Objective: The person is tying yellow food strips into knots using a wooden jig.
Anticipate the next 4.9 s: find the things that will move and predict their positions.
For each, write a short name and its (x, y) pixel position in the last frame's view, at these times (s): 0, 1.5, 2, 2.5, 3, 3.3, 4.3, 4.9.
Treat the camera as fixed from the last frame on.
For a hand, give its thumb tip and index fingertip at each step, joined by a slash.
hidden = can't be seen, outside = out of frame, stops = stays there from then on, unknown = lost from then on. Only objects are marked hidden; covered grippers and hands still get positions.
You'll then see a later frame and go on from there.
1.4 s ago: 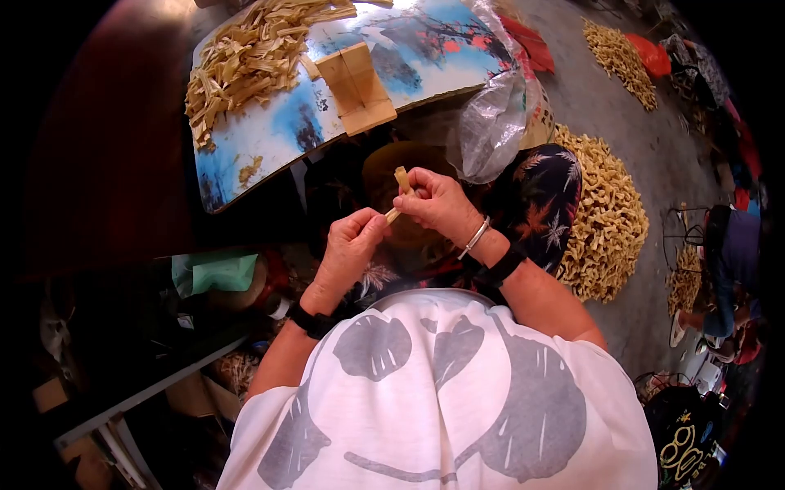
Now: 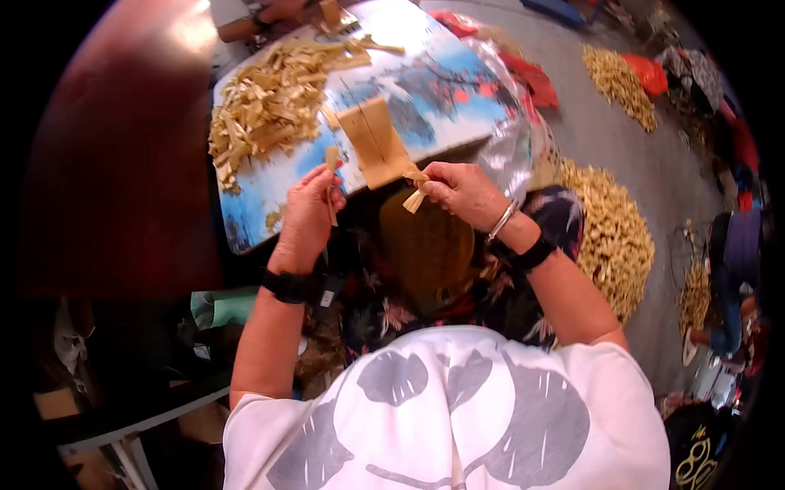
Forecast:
long yellow food strip: hidden (558, 289) (680, 257) (687, 255) (670, 256) (524, 188) hidden (418, 264)
clear plastic bag: (509, 153) (509, 153) (509, 153) (509, 153) (509, 153) (509, 153) (509, 153) (527, 114)
left hand: (329, 170)/(340, 162) (457, 154)/(459, 151) (617, 284)/(634, 241) (666, 252)/(662, 260) unknown
right hand: (426, 185)/(421, 183) (574, 287)/(569, 289) (693, 272)/(685, 248) (738, 327)/(744, 287) (563, 257)/(580, 234) (540, 235)/(549, 222) (441, 253)/(443, 241) (533, 113)/(526, 113)

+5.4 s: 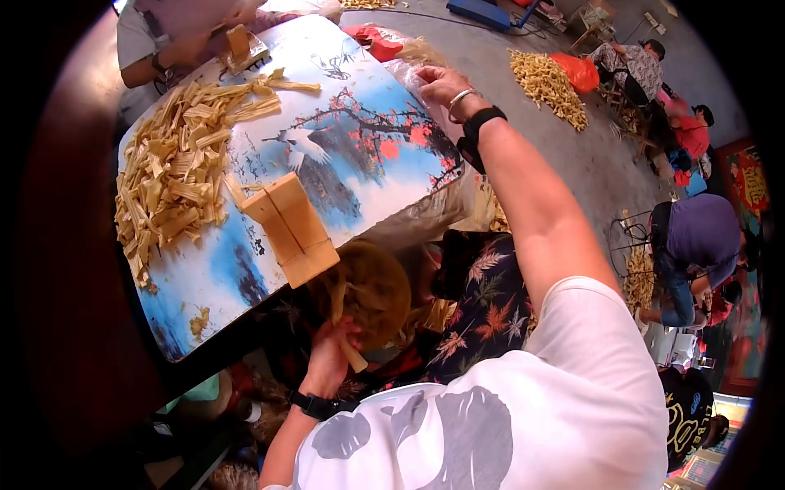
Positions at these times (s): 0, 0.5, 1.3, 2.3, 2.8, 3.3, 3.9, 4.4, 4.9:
long yellow food strip: (343, 328) (360, 330) (378, 342) hidden hidden (384, 334) (389, 347) (385, 358) (284, 219)
clear plastic bag: (423, 92) (448, 121) stops
left hand: (347, 327)/(352, 320) (346, 311)/(355, 303) (378, 339)/(379, 338) (410, 345)/(406, 341) (423, 366)/(419, 368) (384, 353)/(386, 338) (385, 366)/(384, 361) (370, 371)/(371, 369) (271, 239)/(279, 240)
right hand: (415, 90)/(409, 78) (423, 279)/(414, 267) (400, 384)/(396, 382) (386, 304)/(384, 306) (387, 310)/(383, 316) (411, 350)/(413, 346) (388, 348)/(393, 338) (387, 355)/(389, 350) (311, 211)/(319, 208)

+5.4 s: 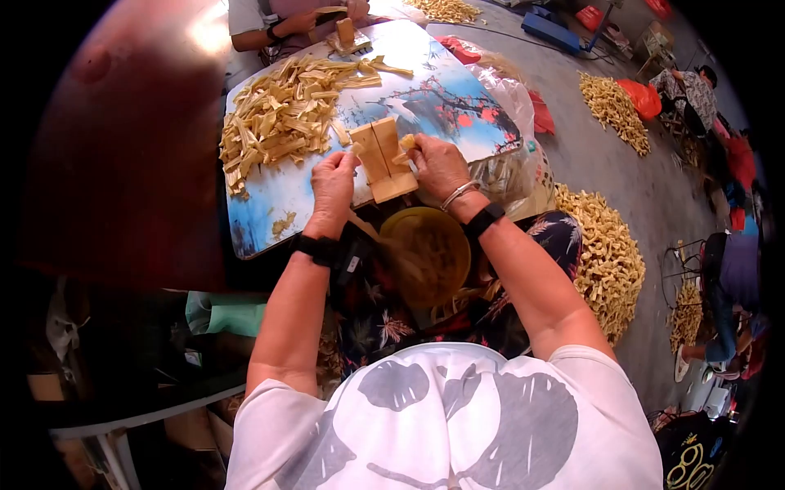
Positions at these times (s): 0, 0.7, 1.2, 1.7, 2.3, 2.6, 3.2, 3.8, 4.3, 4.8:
long yellow food strip: (358, 214) (422, 283) (445, 281) (438, 275) (437, 268) (431, 266) (435, 273) (421, 262) (374, 146) (358, 236)
left hand: (353, 154)/(360, 160) (419, 262)/(431, 270) (429, 282)/(441, 268) (430, 283)/(439, 269) (432, 273)/(429, 271) (427, 269)/(431, 260) (427, 280)/(426, 275) (409, 267)/(413, 265) (363, 147)/(364, 153) (357, 187)/(367, 184)
right hand: (411, 151)/(416, 149) (418, 286)/(420, 279) (449, 263)/(442, 271) (440, 273)/(435, 274) (443, 271)/(438, 276) (444, 281)/(443, 282) (439, 252)/(439, 252) (428, 240)/(428, 245) (394, 133)/(402, 133) (439, 194)/(450, 185)

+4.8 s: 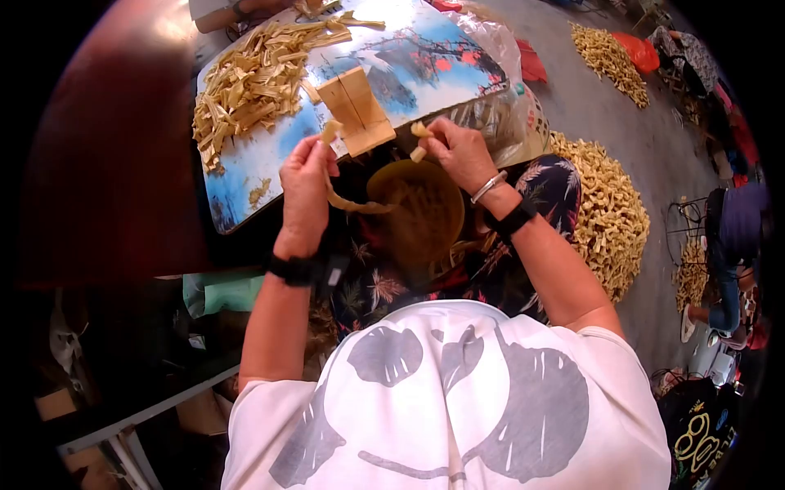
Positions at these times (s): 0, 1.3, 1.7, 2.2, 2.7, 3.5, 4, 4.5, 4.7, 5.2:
long yellow food strip: (334, 194) (418, 242) (417, 244) (407, 226) (412, 222) (413, 222) (351, 117) (328, 122) (338, 175) (384, 215)
left hand: (327, 142)/(337, 138) (406, 237)/(417, 218) (407, 235)/(420, 216) (390, 219)/(390, 214) (410, 230)/(411, 216) (407, 233)/(416, 242) (340, 124)/(342, 130) (322, 107)/(332, 111) (347, 141)/(352, 135) (406, 204)/(407, 208)
right hand: (419, 141)/(431, 130) (415, 228)/(413, 227) (429, 228)/(412, 233) (424, 239)/(433, 235) (420, 228)/(424, 211) (406, 196)/(413, 200) (376, 98)/(380, 105) (388, 97)/(391, 95) (418, 130)/(415, 133) (412, 217)/(412, 203)

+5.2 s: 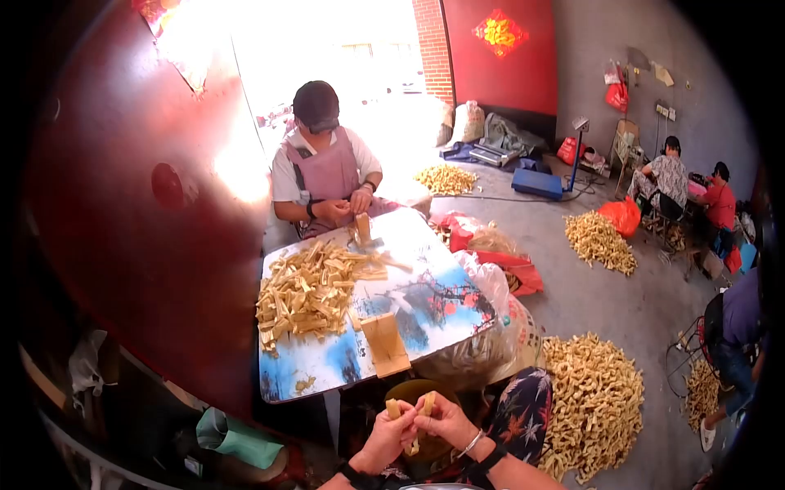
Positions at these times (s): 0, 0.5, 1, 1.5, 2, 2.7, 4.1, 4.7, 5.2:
long yellow food strip: (397, 416) (397, 416) (420, 426) (417, 437) (415, 427) (421, 426) (410, 421) (424, 418) (387, 352)
left hand: (413, 410)/(414, 413) (407, 415)/(405, 409) (410, 424)/(411, 427) (411, 440)/(415, 432) (407, 436)/(404, 428) (418, 429)/(415, 426) (407, 421)/(413, 414) (408, 429)/(411, 439) (375, 357)/(375, 360)
right hand: (417, 419)/(418, 410) (424, 408)/(429, 397) (423, 413)/(421, 415) (422, 422)/(418, 427) (415, 422)/(409, 429) (424, 426)/(424, 425) (418, 423)/(420, 418) (415, 423)/(416, 422) (404, 342)/(404, 343)

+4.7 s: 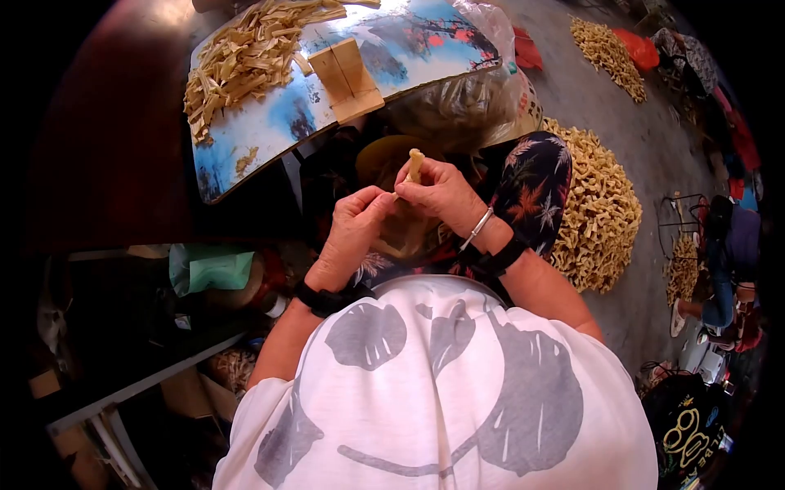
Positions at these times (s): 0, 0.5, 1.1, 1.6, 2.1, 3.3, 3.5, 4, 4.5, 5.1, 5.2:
long yellow food strip: (411, 178) (348, 86) (318, 131) (394, 175) (410, 192) (408, 199) (405, 188) (396, 180) (415, 179) (380, 154) (362, 117)
left hand: (390, 195)/(395, 210) (332, 95)/(332, 101) (307, 91)/(321, 90) (390, 172)/(399, 172) (409, 201)/(415, 195) (398, 194)/(400, 187) (401, 192)/(401, 191) (392, 185)/(396, 173) (393, 195)/(401, 195) (362, 170)/(360, 165) (342, 128)/(342, 128)
right hand: (398, 186)/(399, 184) (374, 69)/(374, 73) (388, 75)/(379, 77) (389, 169)/(392, 158) (415, 232)/(415, 227) (415, 186)/(412, 181) (411, 184)/(412, 176) (414, 190)/(420, 182) (400, 191)/(404, 178) (387, 129)/(386, 137) (376, 97)/(376, 106)

